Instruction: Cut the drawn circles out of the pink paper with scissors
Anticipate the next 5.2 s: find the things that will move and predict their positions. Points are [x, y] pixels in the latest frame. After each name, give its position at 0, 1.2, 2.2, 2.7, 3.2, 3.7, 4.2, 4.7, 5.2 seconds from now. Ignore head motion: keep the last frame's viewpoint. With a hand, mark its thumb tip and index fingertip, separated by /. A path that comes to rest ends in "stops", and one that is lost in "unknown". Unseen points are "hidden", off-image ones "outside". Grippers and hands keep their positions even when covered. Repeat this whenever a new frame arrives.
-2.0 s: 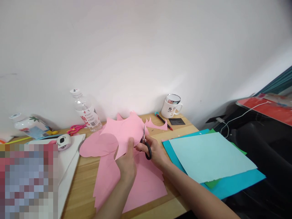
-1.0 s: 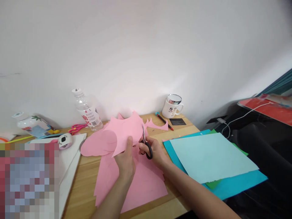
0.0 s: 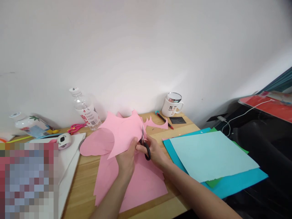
left hand: [136, 138]/[131, 136] [135, 137]/[132, 137] [136, 137]/[129, 132] [135, 137]/[128, 130] [134, 136]/[129, 133] [135, 137]/[130, 133] [138, 137]/[130, 129] [136, 137]/[132, 135] [135, 137]/[132, 136]
right hand: [136, 148]/[142, 144] [134, 148]/[139, 146] [136, 148]/[141, 142] [136, 147]/[141, 141] [136, 146]/[141, 140] [133, 151]/[138, 142] [136, 149]/[139, 136] [136, 147]/[140, 138] [136, 147]/[140, 139]

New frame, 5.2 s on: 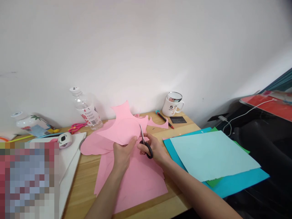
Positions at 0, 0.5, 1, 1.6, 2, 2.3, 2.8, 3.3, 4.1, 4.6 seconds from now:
left hand: [135, 136]/[132, 135] [136, 137]/[133, 134] [137, 137]/[131, 131] [138, 138]/[132, 134] [137, 138]/[133, 134] [136, 137]/[131, 135] [136, 137]/[133, 138] [136, 137]/[130, 130] [136, 137]/[129, 128] [135, 137]/[131, 133]

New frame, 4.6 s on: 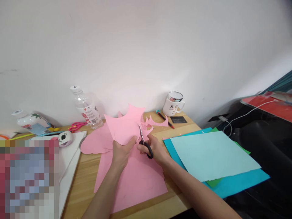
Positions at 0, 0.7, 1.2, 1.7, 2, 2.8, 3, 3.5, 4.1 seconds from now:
right hand: [136, 148]/[139, 137] [133, 151]/[140, 141] [134, 149]/[141, 132] [135, 149]/[140, 133] [135, 148]/[140, 134] [133, 152]/[138, 139] stops

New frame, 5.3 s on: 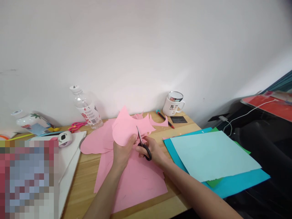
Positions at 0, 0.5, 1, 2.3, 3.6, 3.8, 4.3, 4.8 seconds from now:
right hand: [133, 150]/[141, 144] [135, 149]/[143, 147] [135, 147]/[137, 144] [134, 150]/[140, 153] [136, 151]/[138, 147] stops

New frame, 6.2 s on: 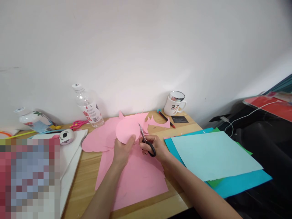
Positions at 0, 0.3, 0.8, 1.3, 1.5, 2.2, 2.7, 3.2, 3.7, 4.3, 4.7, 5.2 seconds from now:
left hand: [135, 136]/[133, 134] [139, 137]/[135, 132] [139, 137]/[136, 131] [138, 137]/[136, 136] [137, 137]/[136, 135] [136, 137]/[134, 139] [138, 136]/[137, 139] [139, 138]/[137, 135] [138, 137]/[137, 141] [137, 136]/[134, 144] [136, 135]/[133, 134] [139, 137]/[136, 134]
right hand: [138, 146]/[142, 148] [137, 148]/[139, 145] [138, 147]/[141, 145] [138, 146]/[140, 145] [139, 146]/[141, 145] [139, 146]/[143, 147] [138, 147]/[140, 144] [139, 149]/[139, 142] [139, 146]/[140, 142] [139, 144]/[143, 146] [137, 148]/[138, 145] [138, 148]/[138, 143]

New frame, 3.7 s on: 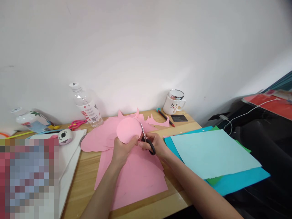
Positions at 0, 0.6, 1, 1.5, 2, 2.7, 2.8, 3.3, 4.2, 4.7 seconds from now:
left hand: [137, 136]/[136, 140] [136, 136]/[133, 143] [135, 134]/[132, 133] [138, 136]/[135, 134] [137, 136]/[135, 137] [135, 135]/[132, 142] [134, 134]/[133, 140] [138, 136]/[135, 141] stops

